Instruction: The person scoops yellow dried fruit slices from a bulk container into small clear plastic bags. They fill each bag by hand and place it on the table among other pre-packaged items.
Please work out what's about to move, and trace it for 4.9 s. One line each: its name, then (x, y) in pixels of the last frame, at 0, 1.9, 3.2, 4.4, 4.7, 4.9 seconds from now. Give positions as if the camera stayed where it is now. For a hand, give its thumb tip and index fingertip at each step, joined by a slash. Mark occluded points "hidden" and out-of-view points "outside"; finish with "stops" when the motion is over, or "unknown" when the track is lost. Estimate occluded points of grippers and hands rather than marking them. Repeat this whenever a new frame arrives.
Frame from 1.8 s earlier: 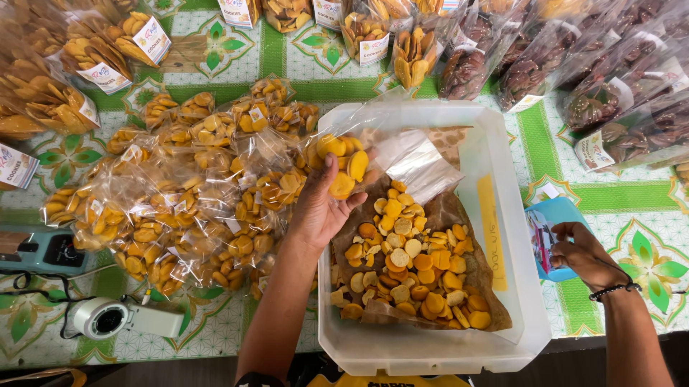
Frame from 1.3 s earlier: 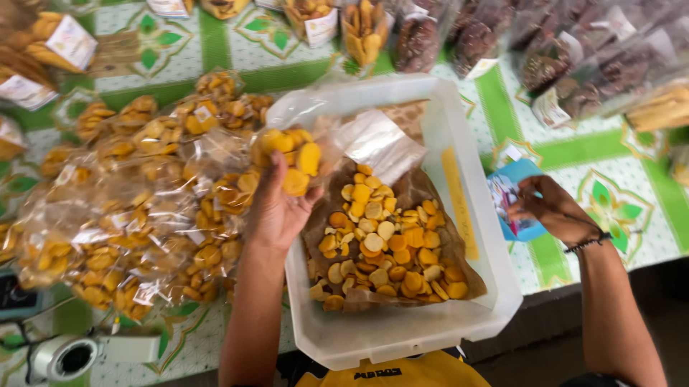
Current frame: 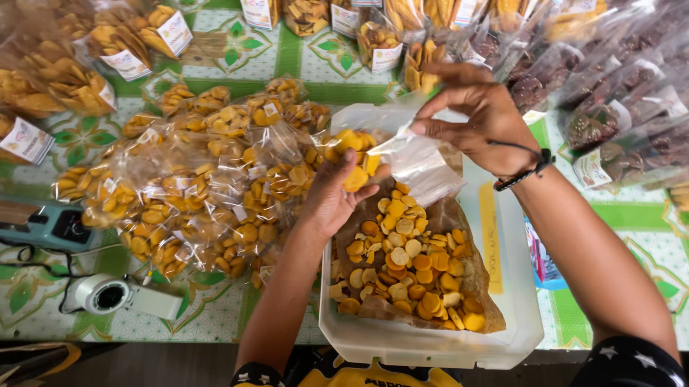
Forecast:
clear plastic bag of yellow slices: (354, 156) (115, 64) hidden hidden hidden hidden
small clear plastic bag: hidden hidden (468, 140) (457, 147) (446, 152) (445, 153)
left hand: (349, 156)/(363, 142) (74, 24)/(75, 23) (419, 157)/(417, 154) (432, 151)/(430, 148) (427, 157)/(440, 150) (424, 154)/(445, 143)
right hand: (417, 131)/(418, 121) (452, 176)/(441, 164) (517, 133)/(510, 124) (481, 145)/(476, 133) (464, 154)/(463, 144) (460, 159)/(459, 148)

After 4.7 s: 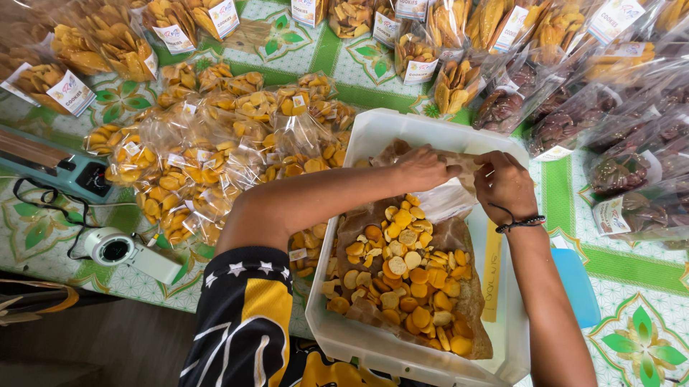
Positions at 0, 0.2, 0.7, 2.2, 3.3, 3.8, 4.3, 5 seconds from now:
small clear plastic bag: (463, 168) (462, 169) (471, 160) (437, 155) (418, 121) (438, 118) (426, 108) (424, 121)
left hand: (443, 171)/(457, 166) (441, 167)/(464, 159) (456, 149)/(463, 141) (424, 98)/(421, 124) (399, 87)/(391, 107) (404, 102)/(402, 104) (394, 96)/(393, 101) (397, 103)/(396, 103)
right hand: (480, 172)/(480, 162) (476, 176)/(476, 165) (467, 177)/(484, 141) (477, 138)/(463, 157) (455, 139)/(438, 142) (489, 118)/(481, 119) (411, 237)/(388, 214) (400, 218)/(395, 215)

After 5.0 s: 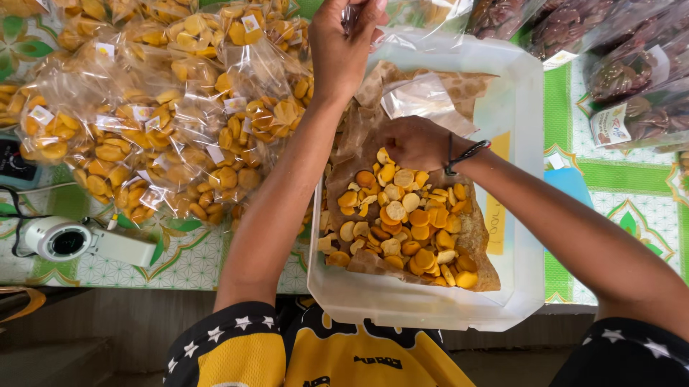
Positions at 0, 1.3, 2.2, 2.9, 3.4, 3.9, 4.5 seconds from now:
small clear plastic bag: (415, 24) (413, 26) (412, 39) (415, 38) (406, 41) (411, 39) (406, 46)
handful of yellow slices: hidden (422, 179) hidden (426, 189) (422, 182) (413, 184) (416, 210)
left hand: (380, 1)/(378, 1) (370, 3)/(366, 9) (369, 12)/(367, 19) (372, 8)/(371, 13) (371, 8)/(370, 13) (366, 6)/(365, 13) (366, 14)/(360, 43)
right hand: (389, 149)/(383, 146) (419, 189)/(414, 187) (413, 242)/(394, 226) (419, 190)/(403, 181) (421, 168)/(400, 172) (404, 170)/(387, 168) (388, 202)/(377, 201)

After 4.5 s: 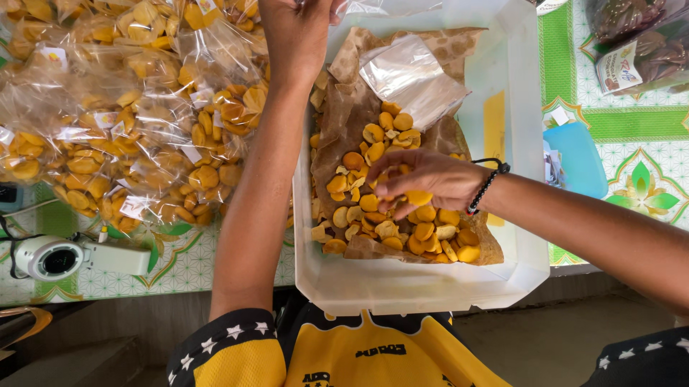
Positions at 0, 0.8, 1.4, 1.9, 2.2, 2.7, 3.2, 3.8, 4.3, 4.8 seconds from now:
small clear plastic bag: (382, 6) (386, 10) outside outside outside outside outside outside outside (312, 11)
handful of yellow slices: (411, 189) hidden hidden hidden outside outside outside outside outside (308, 15)
left hand: outside/(330, 10) outside/(334, 10) outside outside outside outside outside outside outside outside
right hand: (380, 184)/(369, 183) (377, 220)/(370, 213) (387, 217)/(371, 211) (387, 222)/(371, 214) (512, 13)/outside outside outside outside unknown

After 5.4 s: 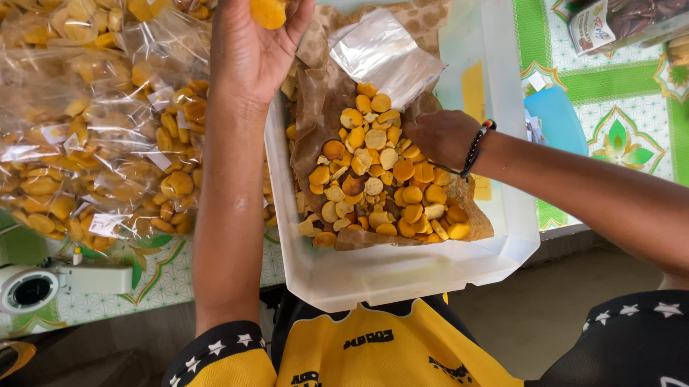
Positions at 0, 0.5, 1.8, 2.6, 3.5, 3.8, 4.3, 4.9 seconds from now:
small clear plastic bag: (269, 12) (273, 11) (273, 19) (274, 20) outside outside outside outside
handful of yellow slices: (268, 12) (271, 12) (272, 19) (274, 20) outside outside hidden hidden
right hand: (421, 144)/(420, 139) (434, 232)/(399, 222) (405, 228)/(396, 222) (417, 226)/(403, 224) outside outside outside outside

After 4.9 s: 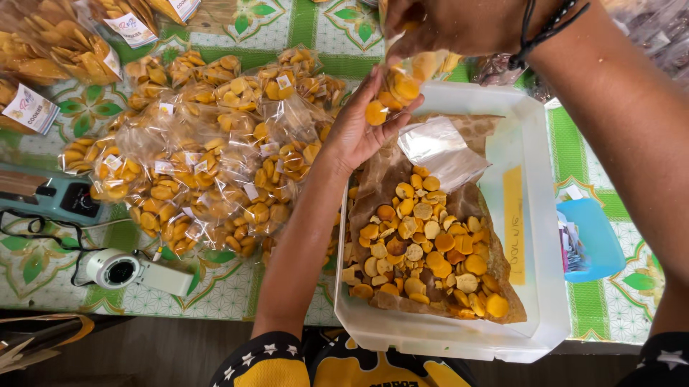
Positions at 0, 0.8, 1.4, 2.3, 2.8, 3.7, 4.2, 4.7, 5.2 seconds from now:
small clear plastic bag: (399, 84) (402, 108) (370, 120) (386, 135) (407, 138) (374, 91) (256, 34) hidden hidden
handful of yellow slices: (411, 75) (404, 106) hidden hidden hidden hidden hidden hidden hidden
small white paper label: hidden hidden (581, 197) (588, 191) (406, 117) (366, 97) hidden hidden hidden
left hand: (371, 71)/(397, 69) (367, 76)/(409, 81) (357, 94)/(379, 86) (374, 100)/(394, 96) (393, 98)/(415, 101) (366, 36)/(362, 38) (248, 32)/(252, 31) (374, 20)/(379, 20) (438, 129)/(433, 125)

